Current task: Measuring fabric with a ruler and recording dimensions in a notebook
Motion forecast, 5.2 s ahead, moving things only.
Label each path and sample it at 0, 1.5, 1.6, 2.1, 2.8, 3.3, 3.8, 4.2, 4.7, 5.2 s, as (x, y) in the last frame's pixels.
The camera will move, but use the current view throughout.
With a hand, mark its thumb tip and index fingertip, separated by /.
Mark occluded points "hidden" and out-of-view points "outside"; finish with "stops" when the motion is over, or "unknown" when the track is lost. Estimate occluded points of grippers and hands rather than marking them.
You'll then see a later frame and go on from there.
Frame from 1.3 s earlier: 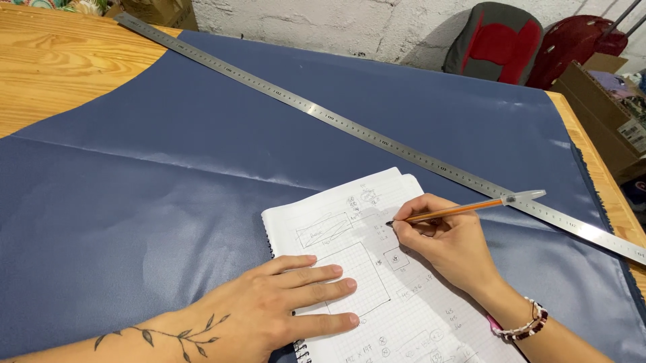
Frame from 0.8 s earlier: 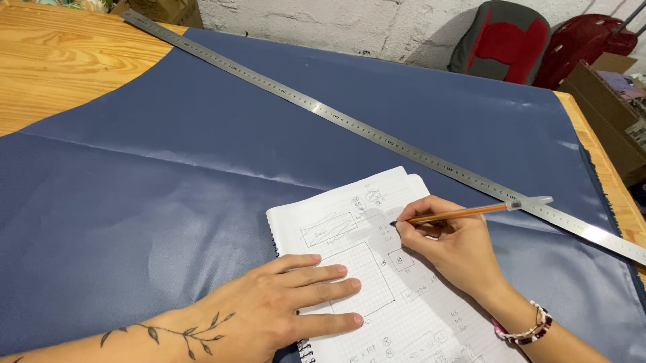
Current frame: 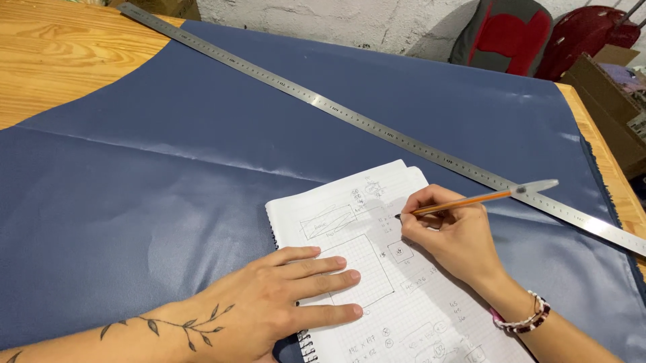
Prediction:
orange ballpoint pen: (476, 200) (479, 203) (478, 203) (487, 210) (481, 212) (483, 210) (497, 208) stops
left hand: outside/(360, 315) outside/(359, 315) outside/(358, 315) (309, 348)/(358, 314) outside/(357, 314) outside/(357, 315) outside/(359, 315) outside/(359, 314) stops
right hand: (405, 220)/(407, 219) (406, 224)/(408, 223) (407, 225)/(408, 224) (409, 231)/(412, 228) (406, 234)/(408, 230) (408, 229)/(410, 228) (418, 224)/(423, 225) (420, 231)/(422, 228) (421, 225)/(424, 225) (420, 225)/(421, 225)

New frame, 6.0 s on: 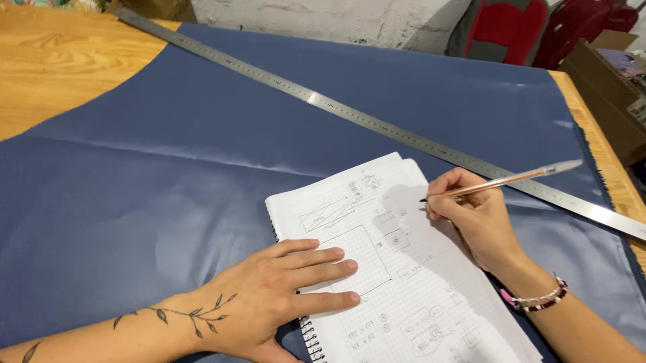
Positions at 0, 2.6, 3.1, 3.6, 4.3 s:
orange ballpoint pen: (501, 182) hidden hidden outside (514, 218)

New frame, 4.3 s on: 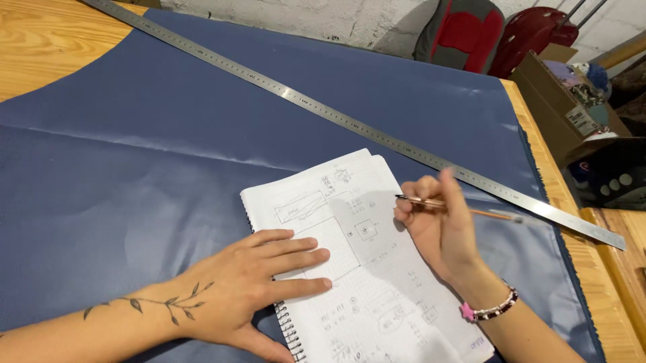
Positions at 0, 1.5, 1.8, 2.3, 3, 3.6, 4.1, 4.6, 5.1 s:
orange ballpoint pen: (462, 209) (441, 196) (422, 202) (497, 174) (487, 179) (405, 234) (426, 222) (467, 162) (449, 164)
left hand: outside/(328, 286) (290, 361)/(328, 289) outside/(327, 287) outside/(333, 289) (276, 292)/(293, 273) (290, 297)/(294, 272) stops
right hand: (446, 169)/(427, 202) (385, 199)/(391, 200) (372, 213)/(385, 213) (455, 174)/(471, 167) (456, 154)/(430, 152) (393, 222)/(379, 215) (409, 199)/(395, 197) (428, 176)/(445, 169) (420, 184)/(435, 177)

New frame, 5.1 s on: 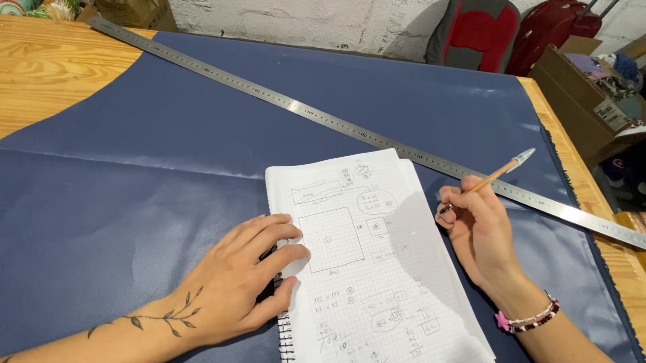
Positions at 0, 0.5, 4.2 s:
right hand: (451, 197)/(469, 193) (444, 192)/(440, 184) unknown

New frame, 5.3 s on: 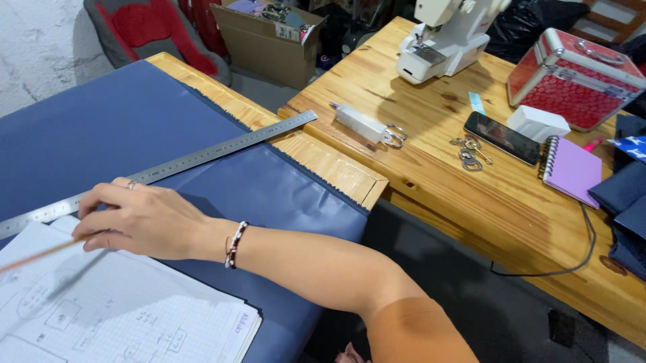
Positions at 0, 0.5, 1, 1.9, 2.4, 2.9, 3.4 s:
orange ballpoint pen: (42, 254) (103, 157) (142, 170) (135, 179) (133, 175) (123, 176) (128, 172)
right hand: (86, 243)/(78, 236) (120, 181)/(111, 189) (130, 205)/(133, 195) (137, 219)/(129, 208) (131, 219)/(128, 209) (122, 211)/(123, 204) (105, 228)/(104, 223)

